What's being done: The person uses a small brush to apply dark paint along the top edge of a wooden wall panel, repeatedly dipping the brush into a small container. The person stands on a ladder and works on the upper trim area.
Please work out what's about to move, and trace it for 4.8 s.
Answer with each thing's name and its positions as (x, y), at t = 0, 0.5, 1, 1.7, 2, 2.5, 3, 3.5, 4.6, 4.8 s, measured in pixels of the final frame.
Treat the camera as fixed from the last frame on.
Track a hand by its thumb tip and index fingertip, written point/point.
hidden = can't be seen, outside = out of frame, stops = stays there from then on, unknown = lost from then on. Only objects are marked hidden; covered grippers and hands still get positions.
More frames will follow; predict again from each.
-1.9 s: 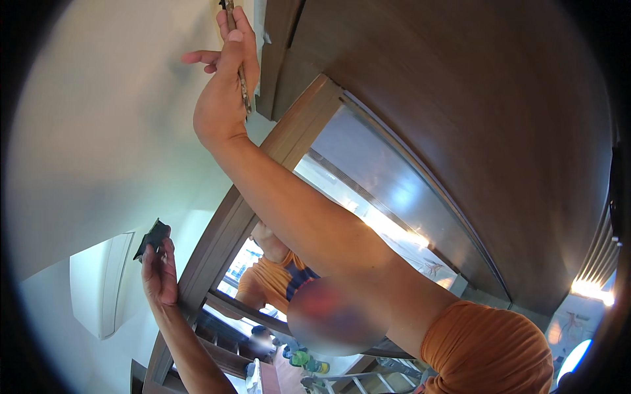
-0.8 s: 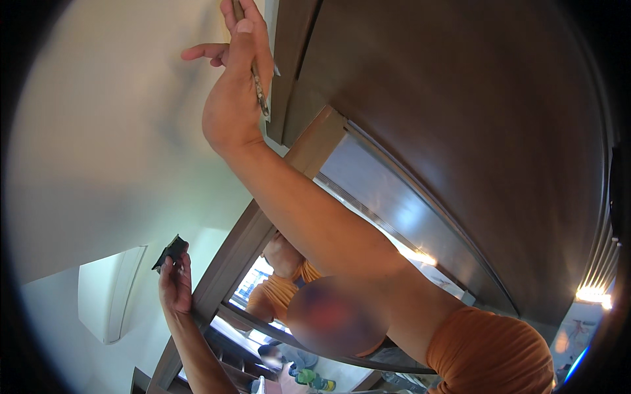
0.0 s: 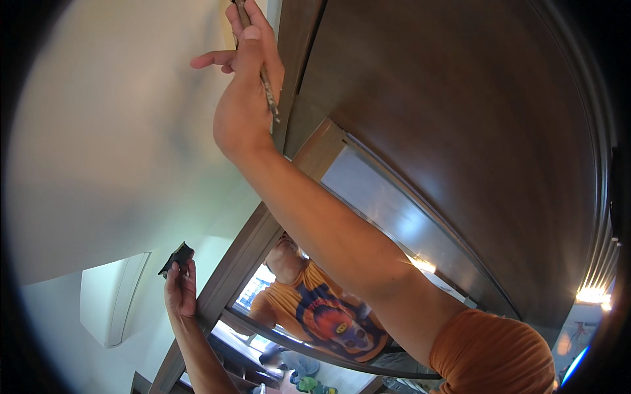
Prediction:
thin paintbrush: (256, 49) (257, 45) (260, 58) (254, 96) (271, 94) (263, 85) (275, 79) (285, 70) (252, 147) (215, 182)
right hand: (264, 23)/(257, 3) (262, 21)/outside (260, 33)/(259, 9) (249, 80)/(248, 57) (269, 80)/(260, 54) (263, 68)/(250, 47) (276, 67)/(257, 46) (284, 58)/(261, 38) (234, 156)/(228, 152) (201, 199)/(200, 199)

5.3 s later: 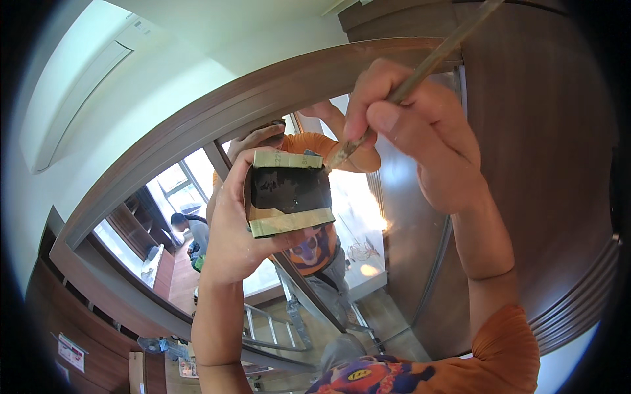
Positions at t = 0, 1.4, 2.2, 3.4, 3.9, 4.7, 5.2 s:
thin paintbrush: (412, 82) (471, 25) outside outside outside outside outside
small black paint container with taped edges: (289, 192) (161, 64) (165, 63) stops
left hand: (318, 230)/(282, 155) (160, 64)/(171, 57) stops
right hand: (379, 112)/(361, 140) (481, 25)/outside outside outside outside outside outside

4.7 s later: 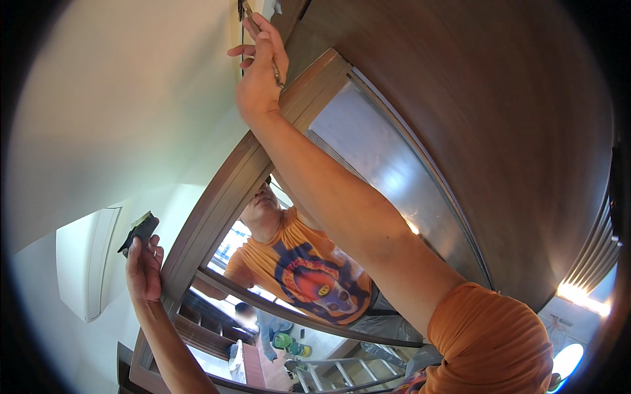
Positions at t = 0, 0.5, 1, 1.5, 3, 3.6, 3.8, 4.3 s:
thin paintbrush: (265, 45) (263, 46) (267, 32) (263, 51) (483, 143) (467, 196) (473, 201) (468, 206)
small black paint container with taped edges: (140, 232) (139, 233) (139, 233) (139, 233) (132, 242) (125, 253) (128, 252) (130, 254)
left hand: (136, 237)/(142, 221) (135, 237)/(142, 222) (135, 238)/(141, 223) (135, 237)/(142, 222) (126, 246)/(133, 230) (124, 256)/(126, 245) (127, 258)/(128, 250) (128, 260)/(128, 251)
right hand: (267, 34)/(255, 16) (265, 35)/(253, 18) (266, 17)/outside (265, 40)/(253, 25) (484, 147)/(473, 132) (466, 204)/(460, 186) (471, 208)/(466, 191) (466, 212)/(459, 198)

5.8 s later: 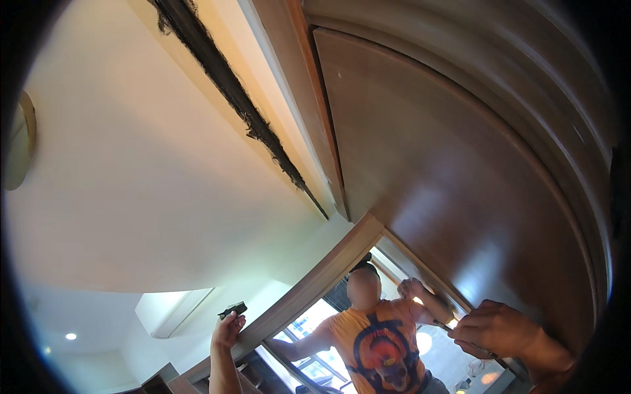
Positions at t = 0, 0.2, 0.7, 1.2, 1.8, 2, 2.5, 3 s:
thin paintbrush: (469, 345) (482, 346) (473, 334) (482, 327) (486, 291) (496, 270) (502, 267) (497, 262)
right hand: (462, 343)/(456, 336) (463, 341)/(459, 336) (474, 337)/(469, 332) (484, 325)/(475, 323) (487, 293)/(482, 291) (496, 277)/(491, 265) (496, 271)/(493, 242) (494, 262)/(481, 244)

